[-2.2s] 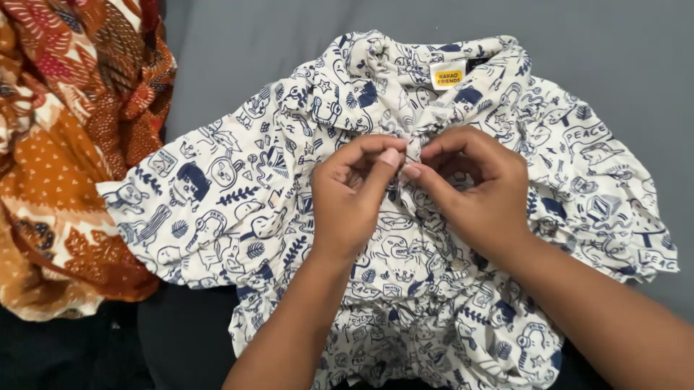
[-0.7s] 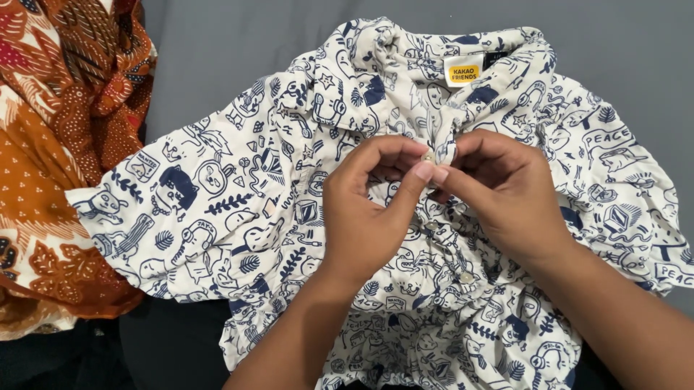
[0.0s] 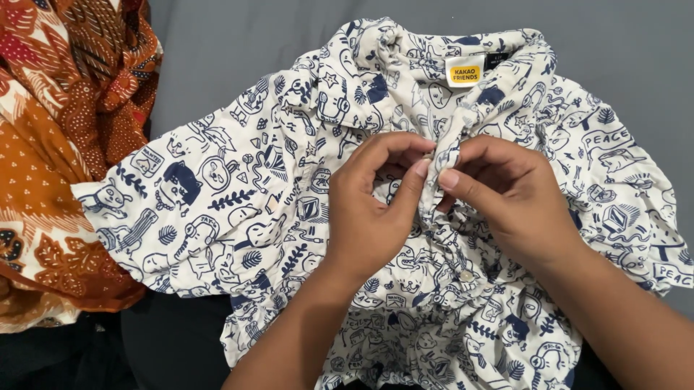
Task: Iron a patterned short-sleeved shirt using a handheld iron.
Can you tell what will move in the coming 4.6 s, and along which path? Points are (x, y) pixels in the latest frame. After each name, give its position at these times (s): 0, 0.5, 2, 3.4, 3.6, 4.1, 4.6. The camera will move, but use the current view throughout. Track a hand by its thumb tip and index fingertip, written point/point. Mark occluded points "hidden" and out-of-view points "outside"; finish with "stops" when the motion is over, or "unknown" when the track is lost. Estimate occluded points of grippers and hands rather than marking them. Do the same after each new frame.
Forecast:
left hand: (426, 162)/(427, 146) (427, 170)/(422, 167) (420, 159)/(414, 166) (429, 161)/(416, 169) (439, 171)/(432, 154) (455, 182)/(448, 144) (452, 180)/(442, 152)
right hand: (449, 178)/(447, 168) (441, 188)/(439, 182) (453, 168)/(446, 162) (460, 164)/(454, 162) (461, 161)/(453, 158) (474, 155)/(442, 142) (478, 149)/(447, 146)

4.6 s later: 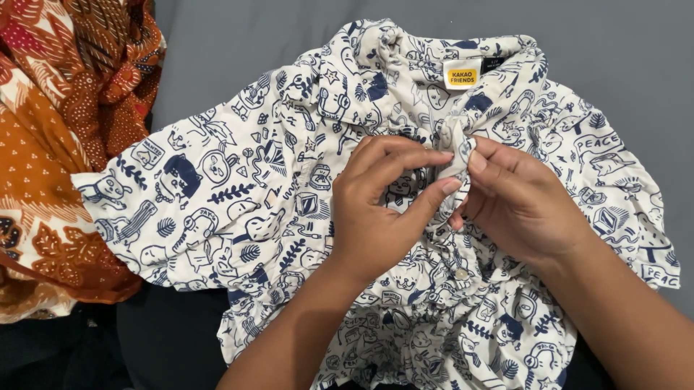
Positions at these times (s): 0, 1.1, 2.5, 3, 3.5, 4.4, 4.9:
white shirt with navy cartoon print: (414, 225) (414, 225) (411, 227) (410, 226) (413, 222) (406, 217) (400, 214)
left hand: (454, 184)/(444, 156) (447, 182)/(438, 166) (411, 175)/(422, 164) (437, 207)/(445, 186) (452, 198)/(440, 178) (435, 180)/(447, 156) (403, 157)/(420, 129)
right hand: (478, 155)/(448, 152) (465, 173)/(458, 155) (463, 155)/(455, 137) (496, 140)/(482, 141) (490, 141)/(475, 146) (455, 169)/(452, 167) (463, 138)/(450, 141)

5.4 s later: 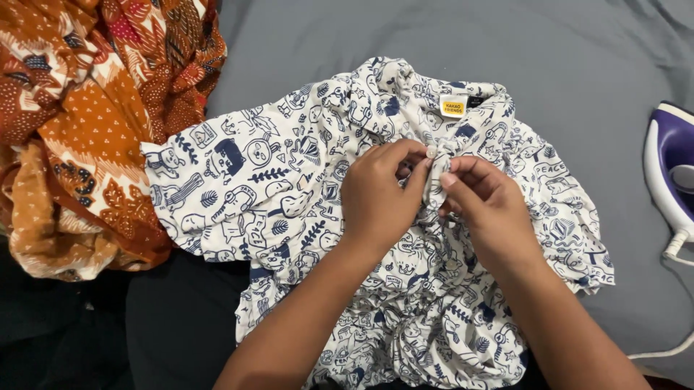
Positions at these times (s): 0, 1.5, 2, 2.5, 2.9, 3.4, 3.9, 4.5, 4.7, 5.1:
left hand: (424, 164)/(423, 155) (425, 174)/(431, 165) (436, 170)/(428, 160) (425, 164)/(419, 170) (420, 163)/(412, 172) (416, 163)/(410, 170) (415, 159)/(407, 171) (422, 161)/(411, 168) (415, 157)/(405, 171) (425, 161)/(407, 172)
right hand: (447, 176)/(445, 172) (449, 172)/(448, 164) (443, 170)/(444, 163) (433, 174)/(435, 170) (432, 170)/(430, 159) (428, 170)/(435, 169) (428, 168)/(432, 167) (426, 176)/(434, 173) (423, 176)/(431, 175) (432, 175)/(430, 178)

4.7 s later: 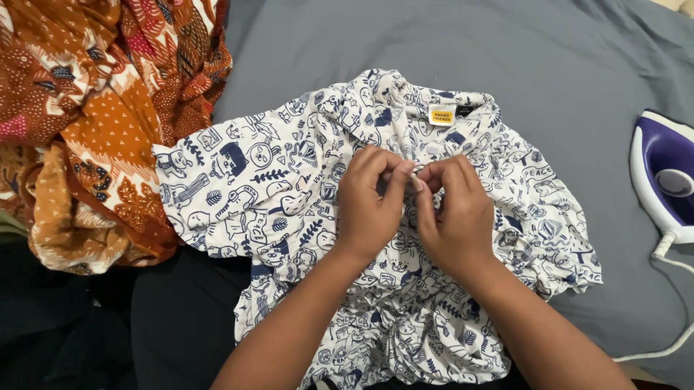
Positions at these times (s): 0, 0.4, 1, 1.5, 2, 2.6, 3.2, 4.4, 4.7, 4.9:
white shirt with navy cartoon print: (399, 232) (401, 232) (394, 236) (403, 215) (408, 228) (391, 216) (395, 221) stops
purple and white iron: (666, 175) (666, 175) (666, 175) (666, 175) (666, 175) (666, 175) (666, 175) (514, 158) (491, 146) (486, 151)
left hand: (410, 163)/(402, 175) (420, 166)/(403, 177) (375, 116)/(338, 61) (361, 22)/(365, 11) (397, 65)/(398, 20) (399, 153)/(407, 130) (400, 152)/(404, 127) (382, 127)/(402, 92) (378, 116)/(391, 87) (379, 115)/(390, 89)
right hand: (418, 180)/(425, 179) (428, 180)/(426, 183) (478, 141)/(496, 151) (555, 123)/(562, 119) (501, 145)/(537, 118) (406, 162)/(433, 115) (597, 182)/(627, 177) (522, 143)/(562, 130) (482, 136)/(524, 119) (479, 143)/(515, 120)

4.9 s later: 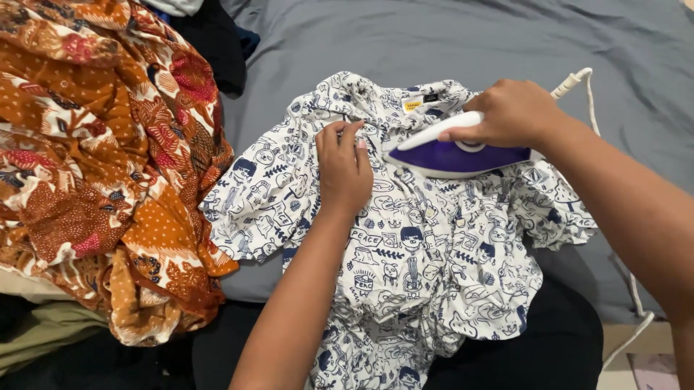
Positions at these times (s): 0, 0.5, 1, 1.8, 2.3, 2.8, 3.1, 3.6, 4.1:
purple and white iron: (464, 146) (459, 148) (456, 150) (447, 146) (449, 152) (515, 118) (524, 209) (413, 283) (391, 258)
left hand: (361, 145)/(361, 125) (356, 139)/(358, 126) (350, 135)/(356, 125) (344, 135)/(352, 128) (337, 139)/(344, 126) (343, 143)/(352, 139) (361, 133)/(369, 133) (373, 121)/(387, 119) (374, 144)/(383, 142)
right hand: (443, 136)/(467, 112) (438, 138)/(460, 115) (434, 141)/(456, 119) (421, 137)/(452, 115) (419, 143)/(442, 114) (518, 94)/(546, 116) (556, 185)/(547, 209) (443, 287)/(417, 261) (415, 285)/(388, 244)

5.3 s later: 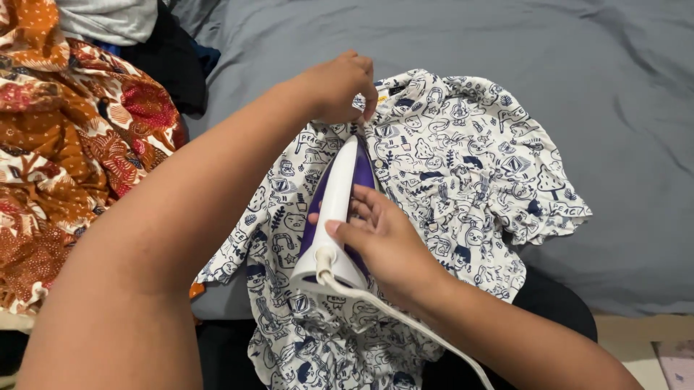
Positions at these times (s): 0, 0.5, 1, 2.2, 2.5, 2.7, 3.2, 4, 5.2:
white shirt with navy cartoon print: (393, 214) (388, 214) (388, 214) (377, 213) (385, 209) (382, 206) (379, 211) stops
purple and white iron: (339, 217) (339, 207) (332, 196) (322, 200) (311, 220) (309, 229) (325, 225) (312, 244) (331, 201)
left hand: (354, 122)/(365, 119) (303, 132)/(301, 111) (254, 129)/(244, 110) (230, 125)/(242, 127) (273, 147)/(253, 141) (251, 135)/(242, 131) (277, 159)/(261, 146) (275, 188)/(268, 181) (276, 191)/(268, 183)
right hand: (330, 224)/(334, 191) (339, 190)/(333, 176) (345, 168)/(332, 170) (338, 180)/(329, 174) (327, 205)/(318, 197) (320, 223)/(312, 211) (337, 210)/(326, 202) (330, 236)/(312, 232) (341, 182)/(333, 179)

